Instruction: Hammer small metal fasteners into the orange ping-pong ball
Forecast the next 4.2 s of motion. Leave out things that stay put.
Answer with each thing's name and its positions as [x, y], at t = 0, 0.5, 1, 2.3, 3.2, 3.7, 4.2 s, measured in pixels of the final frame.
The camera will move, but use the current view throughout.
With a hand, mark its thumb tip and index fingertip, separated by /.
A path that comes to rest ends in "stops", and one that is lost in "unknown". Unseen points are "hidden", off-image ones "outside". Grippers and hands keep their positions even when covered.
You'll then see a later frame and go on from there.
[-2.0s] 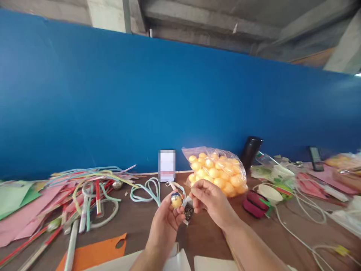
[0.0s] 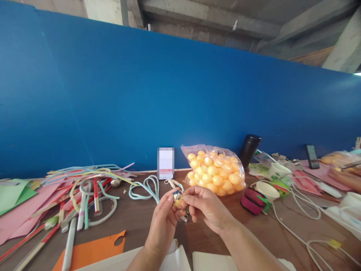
left hand: [173, 196]/[180, 189] [174, 196]/[180, 189] [174, 196]/[180, 189] [175, 197]/[181, 189] [175, 198]/[179, 188] [177, 199]/[182, 191] [179, 200]/[183, 191]

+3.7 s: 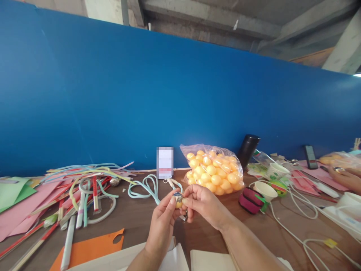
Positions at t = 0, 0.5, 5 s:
small hammer with wooden handle: hidden [229, 247] [225, 221]
right hand: [181, 197]/[185, 198] [182, 199]/[186, 199] [220, 228]/[218, 225]

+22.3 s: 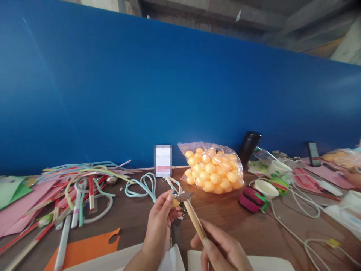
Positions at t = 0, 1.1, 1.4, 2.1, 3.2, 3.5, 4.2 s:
orange ping-pong ball studded with metal fasteners: [175, 199] [175, 199] [175, 199] [169, 198] stops
small hammer with wooden handle: [196, 223] [196, 223] [195, 223] [216, 216] hidden hidden hidden
left hand: [173, 195]/[174, 192] [172, 194]/[173, 190] [172, 195]/[173, 190] [167, 193]/[169, 194] [164, 193]/[166, 189] stops
right hand: [202, 236]/[192, 222] [202, 235]/[192, 220] [201, 236]/[191, 222] [217, 222]/[212, 206] [184, 205]/[180, 210] [181, 208]/[177, 210] [183, 206]/[179, 206]

